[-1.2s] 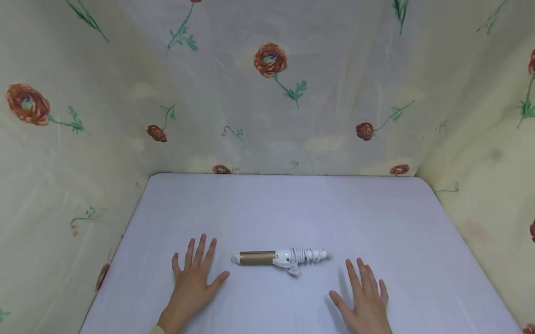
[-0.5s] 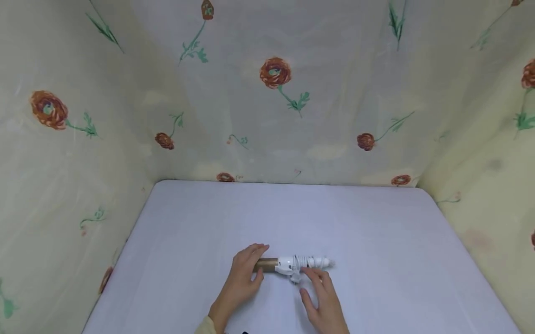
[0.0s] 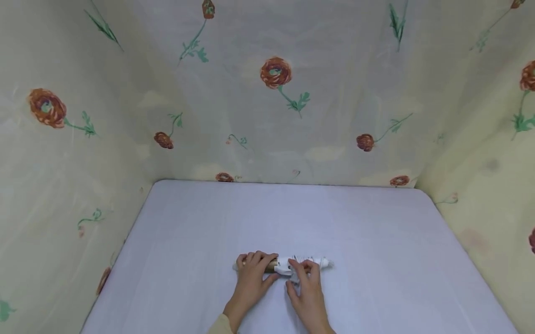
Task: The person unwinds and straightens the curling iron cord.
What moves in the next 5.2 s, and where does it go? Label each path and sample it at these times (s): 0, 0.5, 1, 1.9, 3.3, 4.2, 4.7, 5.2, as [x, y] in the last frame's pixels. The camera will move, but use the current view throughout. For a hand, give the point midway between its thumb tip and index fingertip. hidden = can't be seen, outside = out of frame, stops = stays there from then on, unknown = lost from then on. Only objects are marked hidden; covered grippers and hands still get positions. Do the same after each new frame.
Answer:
white and gold curling iron with cord: [283, 265] [279, 264] [276, 262] [270, 273] [270, 256] [266, 253] stops
left hand: [288, 258] [282, 257] [281, 255] [274, 264] [274, 250] [270, 248] stops
right hand: [297, 264] [291, 262] [294, 257] [299, 245] [288, 288] [286, 294] [288, 289] [292, 281]

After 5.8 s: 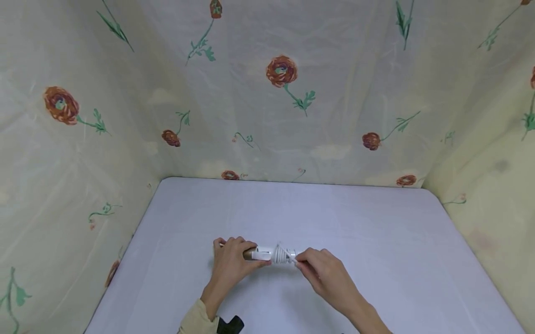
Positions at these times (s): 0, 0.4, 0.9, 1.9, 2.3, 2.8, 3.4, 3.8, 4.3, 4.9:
right hand: [305, 258] [309, 247] [314, 238] [314, 249] [312, 257] [309, 261] [308, 267] [299, 269] [294, 263] [290, 267]

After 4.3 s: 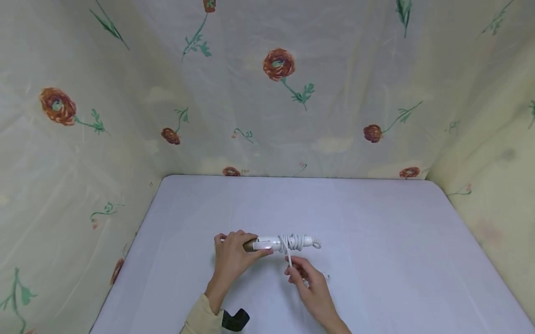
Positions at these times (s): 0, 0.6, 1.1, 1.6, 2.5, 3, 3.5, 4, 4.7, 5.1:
white and gold curling iron with cord: [268, 243] [272, 245] [271, 247] [271, 250] [272, 258] [271, 259] [270, 256] [270, 254] [271, 251] [270, 249]
left hand: [275, 239] [277, 242] [276, 243] [276, 245] [278, 252] [276, 253] [276, 250] [275, 248] stops
right hand: [296, 258] [292, 262] [297, 253] [301, 245] [310, 235] [310, 236] [308, 238] [307, 249] [301, 261] [298, 262]

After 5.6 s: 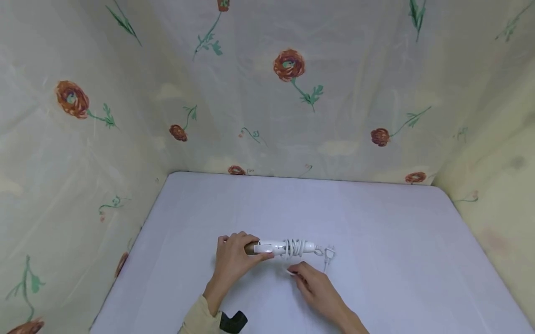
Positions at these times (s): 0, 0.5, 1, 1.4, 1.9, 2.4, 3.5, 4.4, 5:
white and gold curling iron with cord: [271, 247] [272, 247] [271, 247] [270, 248] [271, 248] [271, 250] [271, 257] stops
right hand: [300, 267] [301, 271] [302, 273] [304, 274] [307, 269] [308, 264] [311, 250] [316, 237] [317, 237]

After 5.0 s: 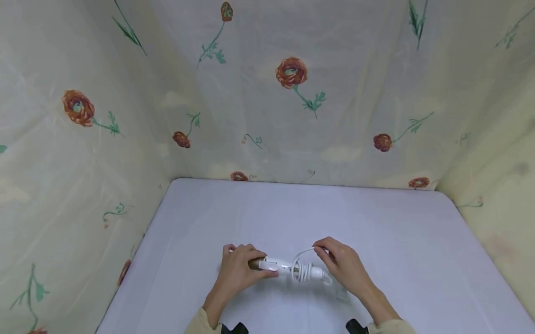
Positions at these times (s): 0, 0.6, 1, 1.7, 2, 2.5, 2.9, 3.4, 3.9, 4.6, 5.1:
white and gold curling iron with cord: [276, 265] [276, 262] [276, 262] [274, 257] stops
left hand: [283, 260] [282, 257] [282, 255] [280, 251] [279, 250] [279, 248] [280, 249] [279, 250] stops
right hand: [321, 244] [319, 245] [315, 258] [306, 264] [305, 268] [303, 275] [302, 271] [301, 272] [302, 273] [310, 263] [316, 251]

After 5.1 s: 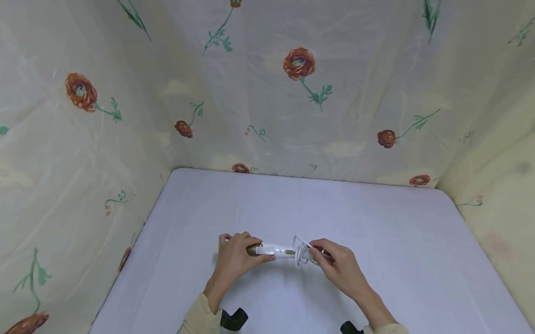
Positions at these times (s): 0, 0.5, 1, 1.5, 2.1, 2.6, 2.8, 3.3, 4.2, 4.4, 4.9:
white and gold curling iron with cord: [273, 250] [272, 254] [273, 255] [270, 254] [270, 250] [270, 248] [269, 247] [270, 244] [267, 240] [266, 240] [268, 245]
right hand: [317, 244] [318, 237] [314, 230] [310, 233] [304, 251] [301, 263] [299, 264] [292, 268] [290, 281] [292, 282] [298, 288]

